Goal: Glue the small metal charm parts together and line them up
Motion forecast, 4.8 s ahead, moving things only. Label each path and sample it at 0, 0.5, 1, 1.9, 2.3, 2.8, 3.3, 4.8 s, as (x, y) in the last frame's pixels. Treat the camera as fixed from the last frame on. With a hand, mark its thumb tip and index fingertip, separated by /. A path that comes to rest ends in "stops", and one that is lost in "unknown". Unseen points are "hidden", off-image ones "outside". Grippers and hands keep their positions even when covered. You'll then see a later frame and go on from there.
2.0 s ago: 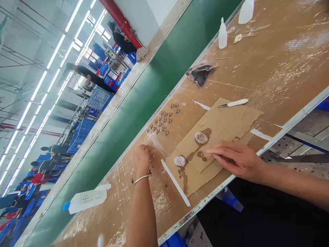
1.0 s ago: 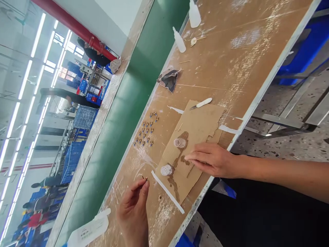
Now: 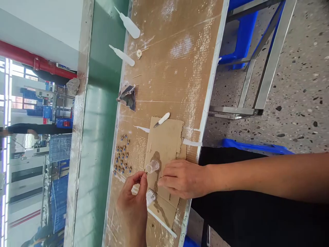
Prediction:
blue and gold metal charm: (145, 172) (147, 169) (147, 169) (152, 236) (153, 233) (153, 230) (154, 229) outside
tiny dark metal charm piece: (153, 225) (153, 225) (153, 225) (153, 225) (153, 225) (153, 225) (155, 227) outside
left hand: (145, 175)/(144, 175) (147, 173)/(145, 173) (147, 172)/(147, 173) (150, 242)/(151, 242) (151, 238)/(153, 239) (152, 235)/(153, 237) (152, 233)/(153, 237) outside
right hand: (165, 187)/(163, 185) (164, 187)/(164, 185) (164, 187)/(164, 184) (166, 191)/(159, 195) (167, 190)/(159, 195) (167, 189)/(158, 196) (168, 189)/(157, 197) (172, 241)/(169, 242)

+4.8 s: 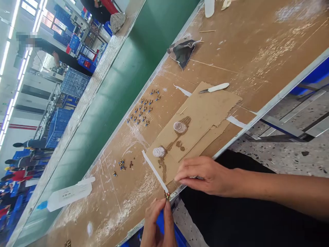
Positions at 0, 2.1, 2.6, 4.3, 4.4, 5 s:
blue and gold metal charm: (167, 196) (182, 212) (170, 213) (176, 221) (176, 220) (131, 150)
tiny dark metal charm piece: (168, 194) (182, 208) (171, 210) (176, 218) (175, 218) hidden
left hand: (167, 205)/(165, 203) (178, 223)/(184, 223) (165, 229)/(167, 219) unknown
right hand: (184, 182)/(178, 182) (185, 209)/(180, 209) (179, 204)/(173, 203) (176, 221)/(173, 221) (175, 220)/(173, 220) (199, 157)/(188, 157)

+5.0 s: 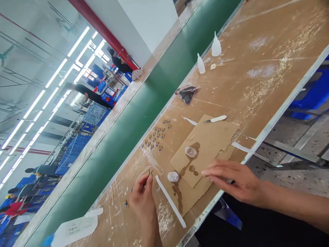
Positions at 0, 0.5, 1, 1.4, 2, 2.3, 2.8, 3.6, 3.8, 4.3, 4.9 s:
blue and gold metal charm: (150, 172) (147, 150) stops
blue and gold metal charm: hidden hidden hidden hidden hidden hidden hidden hidden (136, 194) (137, 190) (137, 216)
left hand: (149, 178)/(147, 177) (144, 149)/(143, 149) (140, 191)/(143, 191) (147, 188)/(151, 189) (161, 218)/(165, 217) (158, 221)/(161, 215) (164, 230)/(163, 218) (133, 217)/(136, 212) (136, 200)/(138, 197) (139, 186)/(137, 187) (136, 222)/(132, 219)
right hand: (214, 177)/(203, 176) (210, 160)/(200, 158) (212, 164)/(202, 163) (210, 165)/(201, 165) (209, 166)/(202, 165) (209, 165)/(202, 165) (208, 167)/(202, 166) (208, 168)/(203, 165) (207, 168)/(202, 165) (208, 166)/(201, 165) (211, 167)/(202, 166)

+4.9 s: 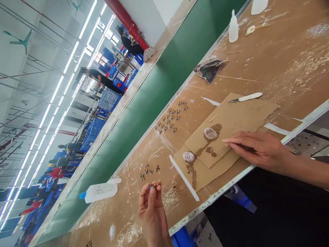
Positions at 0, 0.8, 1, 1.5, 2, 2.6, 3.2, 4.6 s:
blue and gold metal charm: (153, 185) (184, 171) (186, 163) (195, 140) (209, 125) (212, 124) (211, 124) (173, 187)
left hand: (152, 189)/(148, 186) (184, 175)/(175, 172) (186, 166)/(179, 165) (195, 140)/(186, 140) (209, 125)/(203, 128) (214, 124)/(206, 128) (212, 124)/(206, 128) (173, 188)/(170, 193)
right hand: (235, 146)/(224, 144) (237, 140)/(229, 138) (239, 139)/(229, 136) (244, 133)/(233, 133) (244, 131)/(234, 132) (243, 132)/(235, 133) (244, 131)/(236, 133) (233, 141)/(225, 141)

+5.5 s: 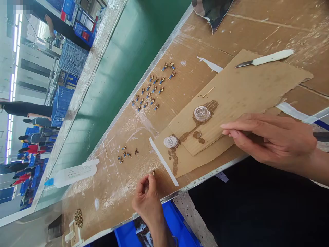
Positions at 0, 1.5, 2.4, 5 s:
blue and gold metal charm: (153, 173) (153, 170) (160, 183) (204, 231)
tiny dark metal charm piece: (154, 172) (154, 168) (162, 181) (201, 213)
left hand: (151, 174)/(149, 176) (155, 170)/(151, 174) (159, 192)/(152, 189) (194, 234)/(208, 235)
right hand: (232, 129)/(222, 129) (233, 128)/(224, 128) (219, 166)/(207, 164) (207, 222)/(199, 216)

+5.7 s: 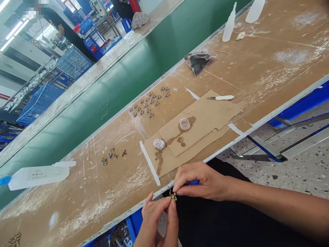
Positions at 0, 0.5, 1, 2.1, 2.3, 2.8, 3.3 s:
blue and gold metal charm: (173, 196) (174, 196) (141, 174) (127, 107) hidden hidden hidden
tiny dark metal charm piece: hidden hidden hidden hidden (120, 156) (122, 158) (137, 172)
left hand: (172, 206)/(170, 201) (162, 199)/(165, 199) (138, 180)/(135, 177) (126, 121)/(127, 124) (110, 159)/(114, 159) (116, 163)/(121, 161) (133, 177)/(138, 176)
right hand: (178, 195)/(174, 194) (179, 193)/(176, 195) (197, 161)/(189, 161) (215, 124)/(208, 120) (214, 128)/(207, 123) unknown

